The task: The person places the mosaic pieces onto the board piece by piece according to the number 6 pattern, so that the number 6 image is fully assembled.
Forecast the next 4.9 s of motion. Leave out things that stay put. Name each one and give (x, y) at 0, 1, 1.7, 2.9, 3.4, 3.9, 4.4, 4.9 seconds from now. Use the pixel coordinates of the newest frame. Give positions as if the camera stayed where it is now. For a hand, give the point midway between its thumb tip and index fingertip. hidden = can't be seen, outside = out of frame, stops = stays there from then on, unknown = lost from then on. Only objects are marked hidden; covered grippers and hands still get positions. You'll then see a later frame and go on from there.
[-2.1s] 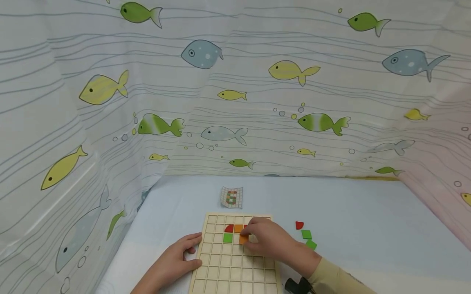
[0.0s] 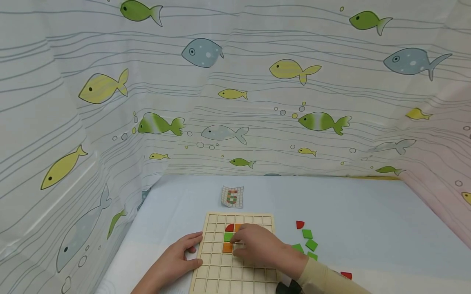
green square tile: (298, 247) (298, 247) (298, 247) (299, 251) (288, 241) (275, 241) (263, 241) (253, 245)
right hand: (227, 252) (271, 251) (291, 252) (293, 255) (285, 246) (272, 245) (259, 246) (249, 249)

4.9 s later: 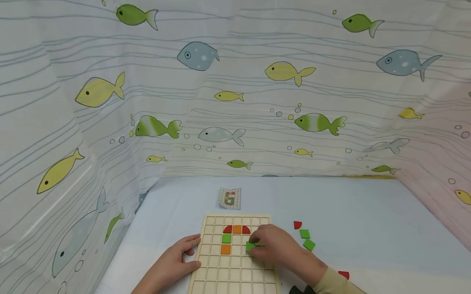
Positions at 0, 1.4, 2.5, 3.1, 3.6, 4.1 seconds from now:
green square tile: (251, 247) (235, 250) stops
right hand: (246, 250) (229, 255) (266, 251) (289, 259) (301, 273) (309, 290)

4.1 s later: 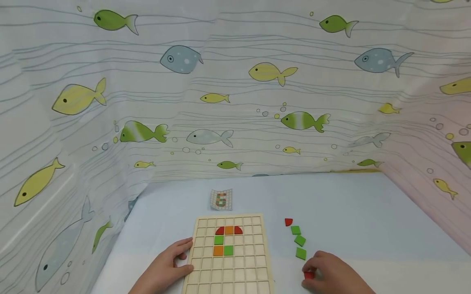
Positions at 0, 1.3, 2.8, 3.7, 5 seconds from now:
red quarter-circle tile: (309, 276) (301, 268) (249, 244) (238, 249) (238, 251)
right hand: (301, 284) (295, 275) (243, 249) (231, 257) (266, 250)

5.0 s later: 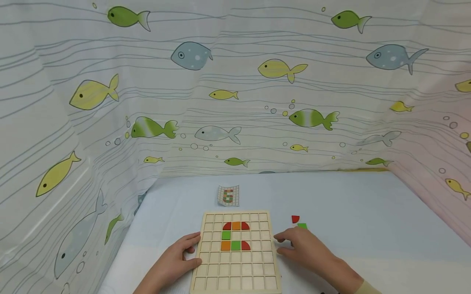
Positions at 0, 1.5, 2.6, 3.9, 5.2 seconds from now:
green square tile: hidden (307, 251) (300, 250) (264, 251) (246, 256)
right hand: (273, 246) (303, 256) (296, 255) (260, 255) (240, 263)

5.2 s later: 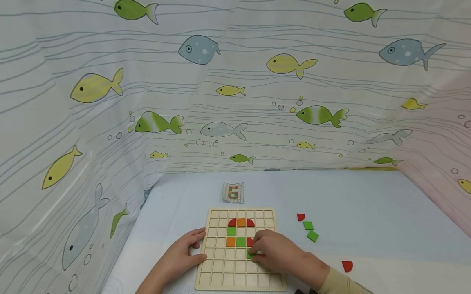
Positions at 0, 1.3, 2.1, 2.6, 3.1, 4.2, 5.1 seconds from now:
red quarter-circle tile: (301, 216) (301, 216) (301, 216) (301, 217) (299, 218) (279, 236) (260, 258)
right hand: (246, 261) (269, 246) (293, 222) (296, 223) (293, 226) (275, 243) (254, 265)

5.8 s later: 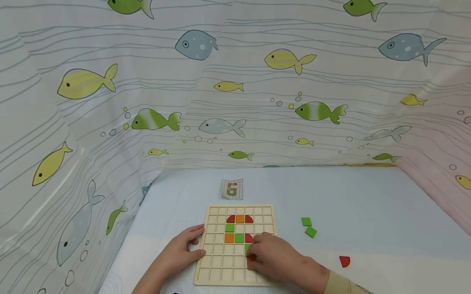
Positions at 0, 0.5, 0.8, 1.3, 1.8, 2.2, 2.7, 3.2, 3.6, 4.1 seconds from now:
green square tile: (311, 232) (311, 232) (311, 232) (311, 232) (311, 232) (311, 232) (311, 232) (311, 235) (306, 238) (295, 240)
right hand: (244, 266) (242, 267) (246, 264) (263, 255) (282, 244) (296, 238) (306, 235) (306, 238) (302, 240) (291, 245)

